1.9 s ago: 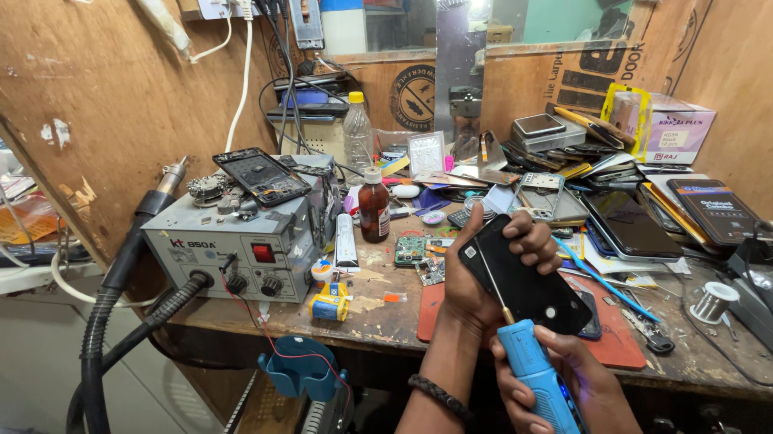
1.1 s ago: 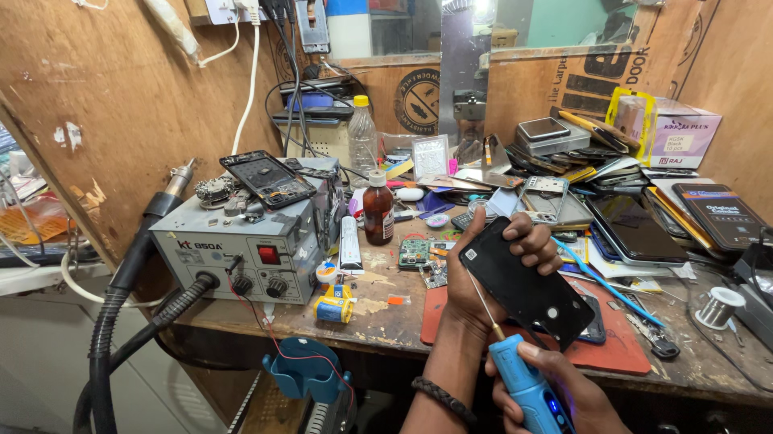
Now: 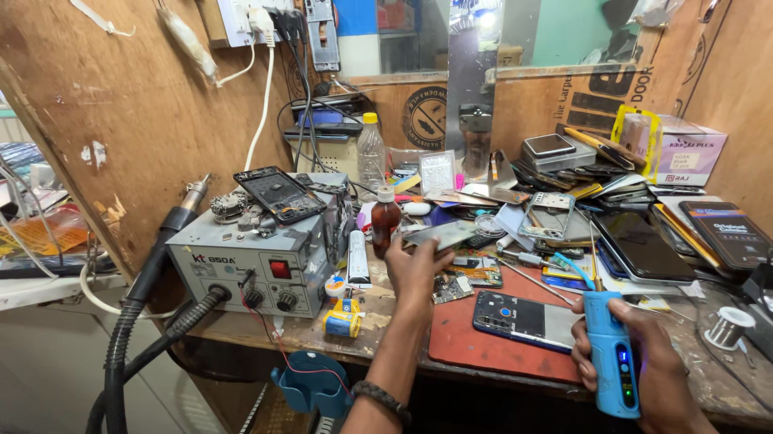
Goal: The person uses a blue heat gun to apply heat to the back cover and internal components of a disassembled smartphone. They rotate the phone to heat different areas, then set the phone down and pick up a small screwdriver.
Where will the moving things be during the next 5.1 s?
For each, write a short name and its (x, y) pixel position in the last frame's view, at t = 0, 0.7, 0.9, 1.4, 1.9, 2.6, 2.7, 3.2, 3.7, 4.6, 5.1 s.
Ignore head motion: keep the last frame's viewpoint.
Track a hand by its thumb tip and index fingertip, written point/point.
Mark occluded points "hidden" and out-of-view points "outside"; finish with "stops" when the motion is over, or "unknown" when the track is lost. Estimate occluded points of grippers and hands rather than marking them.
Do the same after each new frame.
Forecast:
blue electric tool with thin metal rod: (610, 350) (590, 356) (592, 357) (604, 336) (630, 359) (631, 386) (631, 390) (622, 398) outside (651, 417) (629, 420)
black phone back cover: (440, 236) (435, 257) stops
left hand: (435, 237)/(424, 226) (478, 273)/(484, 224) (501, 279)/(509, 259) (511, 297)/(515, 287) (524, 309)/(520, 299) (532, 328)/(516, 309) (534, 332)/(516, 311) (535, 324)/(514, 310) (498, 268)/(496, 264) (535, 345)/(521, 324) (534, 339)/(511, 327)
right hand: (621, 302)/(575, 309) (575, 313)/(554, 316) (568, 320)/(563, 329) (577, 347)/(595, 308) (592, 371)/(609, 318) (606, 403)/(636, 344) (608, 408)/(636, 346) (596, 412)/(628, 358) outside/(710, 384) (624, 431)/(644, 373) outside/(642, 391)

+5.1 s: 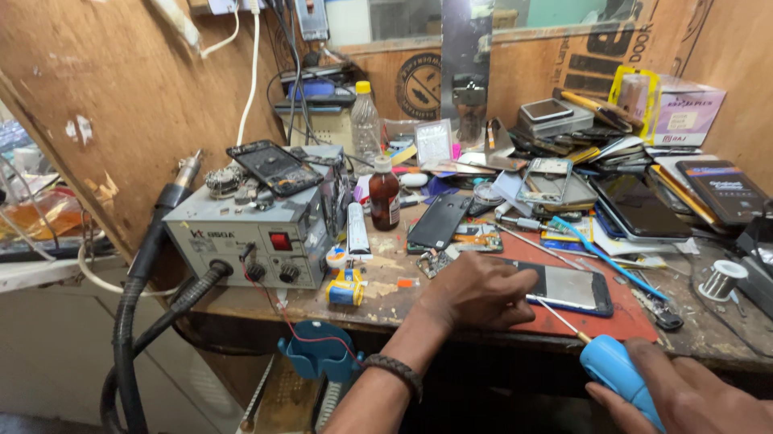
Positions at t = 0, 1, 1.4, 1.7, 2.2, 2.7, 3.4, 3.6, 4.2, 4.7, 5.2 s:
blue electric tool with thin metal rod: (621, 377) (646, 330) (658, 301) (646, 296) (603, 315) (592, 328) (620, 357) stops
blue-edged smartphone with exposed back: (551, 286) (559, 289) (568, 281) (554, 274) (515, 241) (490, 235) (478, 216) (478, 218) (476, 221) (473, 223) (466, 221)
left hand: (532, 305)/(510, 294) (523, 311)/(516, 265) (525, 309)/(519, 251) (525, 288)/(513, 269) (499, 241)/(490, 230) (482, 218)/(483, 217) (499, 223)/(463, 196) (498, 226)/(464, 196) (496, 224)/(465, 200) (494, 224)/(463, 199) (487, 221)/(455, 200)
right hand: (605, 394)/(633, 351) (614, 327)/(644, 322) (606, 300)/(629, 295) (597, 292)/(617, 287) (598, 276)/(585, 294) (572, 283)/(567, 311) (597, 315)/(588, 334) (593, 309)/(591, 343) (585, 322)/(587, 339) (589, 317)/(598, 344) (587, 321)/(588, 336)

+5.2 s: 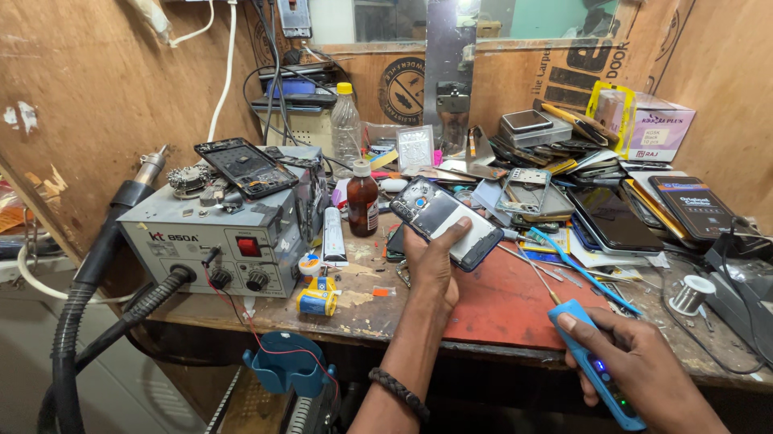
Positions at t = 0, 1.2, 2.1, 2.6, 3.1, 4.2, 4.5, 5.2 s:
blue electric tool with thin metal rod: (594, 363) (576, 350) (575, 351) (573, 351) stops
blue-edged smartphone with exposed back: (447, 224) (452, 223) (453, 221) (446, 218) (454, 227) (454, 229) (455, 229) (462, 230)
left hand: (469, 223)/(436, 201) (475, 225)/(443, 200) (477, 224)/(445, 200) (438, 211)/(464, 190) (401, 205)/(459, 191) (400, 205)/(458, 189) (401, 205)/(460, 191) (409, 204)/(467, 190)
right hand: (566, 325)/(567, 340) (548, 348)/(550, 345) (545, 352)/(549, 347) (550, 356)/(555, 343) (546, 353)/(548, 340) (543, 357)/(554, 331) stops

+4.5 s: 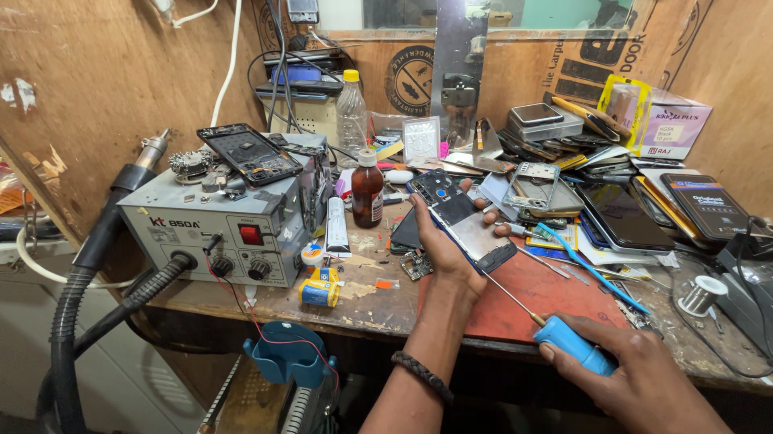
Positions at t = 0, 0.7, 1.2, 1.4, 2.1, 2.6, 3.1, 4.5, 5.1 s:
blue electric tool with thin metal rod: (577, 350) (573, 347) (571, 345) (569, 346) (565, 343) (564, 343) (563, 345) (593, 325) (602, 329)
blue-edged smartphone with exposed back: (461, 222) (468, 223) (476, 222) (480, 223) (489, 220) (488, 222) (487, 224) (526, 246) (527, 241)
left hand: (407, 197)/(467, 183) (414, 196)/(475, 182) (423, 192)/(487, 180) (427, 191)/(492, 181) (440, 185)/(511, 177) (438, 187)/(508, 178) (437, 189)/(507, 178) (497, 192)/(573, 217) (496, 185)/(565, 201)
right hand: (552, 356)/(561, 331) (550, 354)/(560, 328) (547, 355)/(556, 325) (542, 353)/(550, 327) (539, 349)/(544, 331) (536, 345)/(542, 327) (535, 347)/(542, 328) (564, 329)/(569, 287) (576, 336)/(584, 285)

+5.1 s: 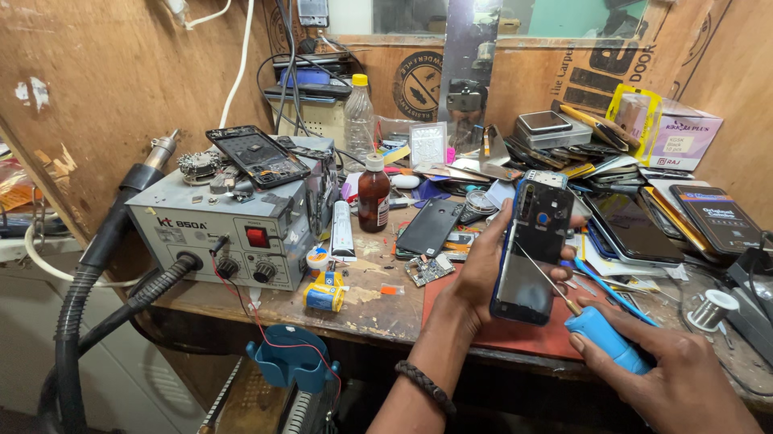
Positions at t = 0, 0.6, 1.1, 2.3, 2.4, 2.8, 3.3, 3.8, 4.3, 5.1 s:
blue electric tool with thin metal rod: (608, 342) (608, 344) (615, 349) (612, 362) (612, 365) (614, 372) (602, 359) (604, 356) (613, 348) (621, 353)
blue-edged smartphone with exposed back: (533, 252) (533, 254) (536, 254) (532, 253) (531, 253) (532, 253) (533, 251) (534, 253) (539, 259) (543, 264)
left hand: (502, 195)/(572, 212) (508, 199)/(576, 221) (513, 199)/(580, 222) (508, 199)/(576, 223) (508, 199)/(575, 222) (508, 199)/(576, 221) (515, 200)/(580, 223) (504, 197)/(579, 218) (521, 204)/(590, 230) (524, 206)/(596, 236)
right hand: (581, 349)/(589, 297) (581, 350)/(585, 288) (587, 358)/(605, 317) (584, 373)/(602, 340) (584, 377)/(603, 340) (585, 382)/(606, 345) (572, 368)/(593, 336) (574, 362)/(591, 326) (587, 352)/(608, 304) (595, 361)/(610, 311)

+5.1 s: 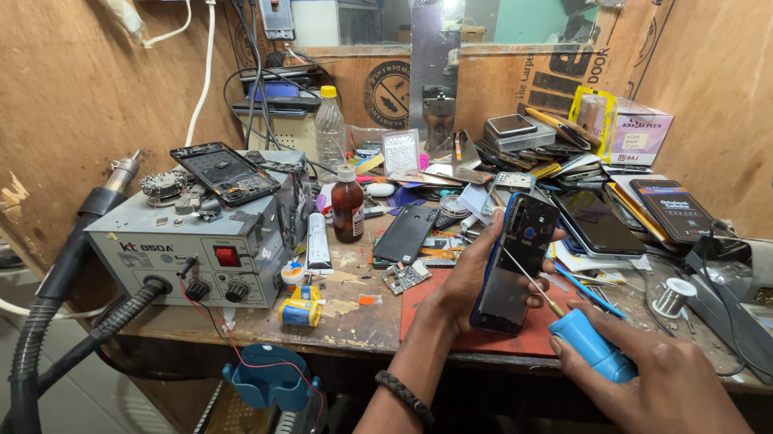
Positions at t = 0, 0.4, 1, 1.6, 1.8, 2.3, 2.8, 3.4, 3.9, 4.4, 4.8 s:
blue electric tool with thin metal rod: (593, 347) (595, 359) (590, 363) (604, 342) (610, 338) (617, 333) (628, 331) (619, 334) (615, 334) stops
blue-edged smartphone with exposed back: (515, 264) (516, 264) (516, 262) (525, 268) (526, 268) stops
left hand: (492, 209)/(562, 235) (493, 208)/(561, 234) (493, 208)/(560, 230) (507, 211)/(578, 239) (510, 211)/(582, 241) (513, 215)/(581, 242) (517, 219)/(587, 243) (509, 213)/(581, 241) (508, 212)/(582, 241) (504, 212)/(585, 241) (505, 212)/(588, 244)
right hand: (569, 357)/(582, 306) (573, 373)/(592, 320) (569, 375)/(586, 324) (578, 346)/(600, 301) (581, 339)/(605, 295) (587, 332)/(616, 289) (595, 327)/(625, 285) (587, 329)/(616, 289) (586, 330)/(611, 287) (582, 333)/(604, 286) (581, 330)/(605, 283)

